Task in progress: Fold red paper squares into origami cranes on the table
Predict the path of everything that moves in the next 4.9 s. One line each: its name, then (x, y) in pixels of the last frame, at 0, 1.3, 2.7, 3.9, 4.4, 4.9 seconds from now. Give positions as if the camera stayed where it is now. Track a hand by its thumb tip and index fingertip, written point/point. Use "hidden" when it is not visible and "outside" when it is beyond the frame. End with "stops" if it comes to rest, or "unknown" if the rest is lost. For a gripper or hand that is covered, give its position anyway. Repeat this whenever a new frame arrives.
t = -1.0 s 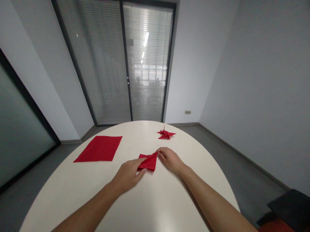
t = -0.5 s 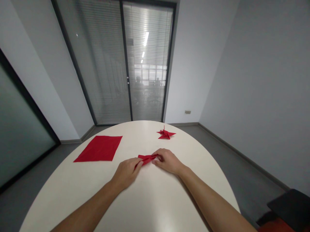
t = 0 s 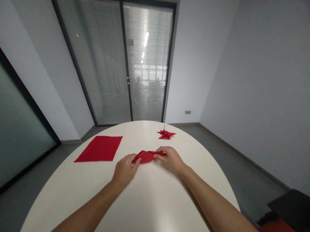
partly folded red origami paper: (147, 157) (149, 160) (144, 157) (145, 159) (141, 159) (140, 158)
left hand: (139, 158)/(139, 160) (146, 172)/(151, 162) (141, 168)/(144, 167) (143, 172)/(149, 164) (144, 168)/(146, 162) (141, 165)/(143, 165)
right hand: (155, 155)/(156, 156) (155, 154)/(154, 145) (152, 161)/(148, 157) (151, 170)/(146, 158) (148, 170)/(146, 166) (151, 165)/(150, 167)

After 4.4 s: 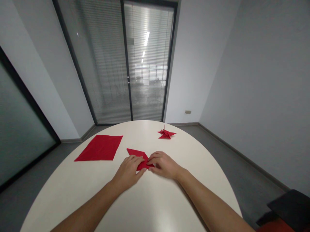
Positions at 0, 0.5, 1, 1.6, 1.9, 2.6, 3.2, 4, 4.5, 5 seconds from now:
left hand: (145, 168)/(146, 162) (141, 165)/(143, 164) (139, 162)/(144, 158) (133, 162)/(142, 159) (136, 163)/(145, 157) (142, 171)/(145, 157) (140, 169)/(145, 158) (141, 167)/(147, 159) stops
right hand: (149, 170)/(146, 166) (152, 165)/(150, 167) (154, 164)/(146, 164) (152, 165)/(147, 165) (152, 165)/(147, 165) (154, 167)/(159, 170) (147, 175)/(145, 169) (149, 172)/(148, 170) (155, 173)/(155, 175) (153, 166)/(148, 161)

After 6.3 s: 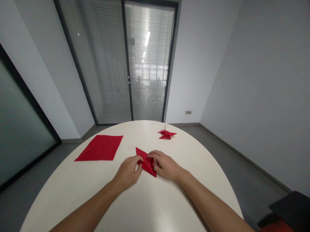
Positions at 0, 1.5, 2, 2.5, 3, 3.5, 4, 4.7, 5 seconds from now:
partly folded red origami paper: (146, 162) (148, 165) (149, 166) (148, 166) (146, 168) (146, 169) (143, 164) (143, 162) (142, 160)
left hand: (140, 165)/(144, 163) (139, 160)/(139, 163) (141, 160)/(142, 162) (140, 161)/(141, 159) (140, 163)/(142, 158) (141, 165)/(146, 157) (139, 161)/(140, 153) (139, 163)/(141, 154) (137, 162)/(137, 153)
right hand: (156, 165)/(147, 158) (154, 157)/(154, 157) (152, 158)/(151, 157) (154, 157)/(149, 157) (152, 166)/(145, 162) (151, 165)/(143, 165) (144, 176)/(142, 161) (149, 171)/(144, 160) (151, 169)/(146, 159)

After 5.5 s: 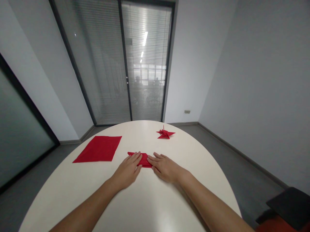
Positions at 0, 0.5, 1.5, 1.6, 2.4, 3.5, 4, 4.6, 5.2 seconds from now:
left hand: (141, 166)/(143, 156) (141, 166)/(143, 155) (138, 158)/(142, 158) (138, 158)/(141, 160) (141, 165)/(144, 163) (140, 182)/(148, 162) (142, 177)/(147, 162) (142, 178)/(148, 162) (140, 176)/(150, 163)
right hand: (153, 167)/(146, 160) (154, 164)/(158, 167) (154, 163)/(151, 166) (154, 163)/(150, 165) (152, 166)/(149, 167) (152, 166)/(146, 167) (151, 165)/(146, 168) (149, 163)/(148, 160) (147, 166)/(146, 161)

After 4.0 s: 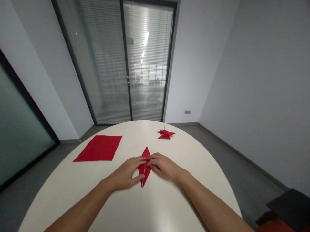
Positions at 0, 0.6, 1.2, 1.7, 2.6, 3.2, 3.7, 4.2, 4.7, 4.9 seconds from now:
left hand: (142, 177)/(147, 162) (142, 178)/(149, 163) (141, 176)/(150, 164) (141, 174)/(149, 164) (145, 173)/(146, 167) (141, 168)/(144, 163) (141, 169)/(144, 163) (135, 164)/(142, 162) (139, 164)/(144, 162) (140, 164)/(143, 162)
right hand: (151, 166)/(146, 168) (150, 163)/(148, 160) (148, 166)/(146, 161) (144, 183)/(145, 155) (149, 179)/(146, 159) (153, 164)/(149, 155) (152, 161)/(149, 159) (150, 165)/(147, 159) (152, 161)/(149, 161) (152, 160)/(149, 160)

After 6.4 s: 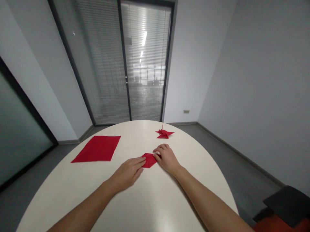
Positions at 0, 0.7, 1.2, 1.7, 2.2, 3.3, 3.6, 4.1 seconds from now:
left hand: (142, 169)/(148, 162) (139, 164)/(141, 163) (137, 163)/(143, 158) (135, 164)/(143, 162) (140, 170)/(148, 165) (137, 171)/(149, 164) (137, 171)/(149, 166) (140, 171)/(149, 165)
right hand: (154, 153)/(153, 152) (149, 164)/(145, 157) (152, 157)/(150, 160) (152, 159)/(147, 160) (150, 161)/(148, 158) (144, 181)/(146, 154) (148, 168)/(145, 154) (149, 169)/(145, 156)

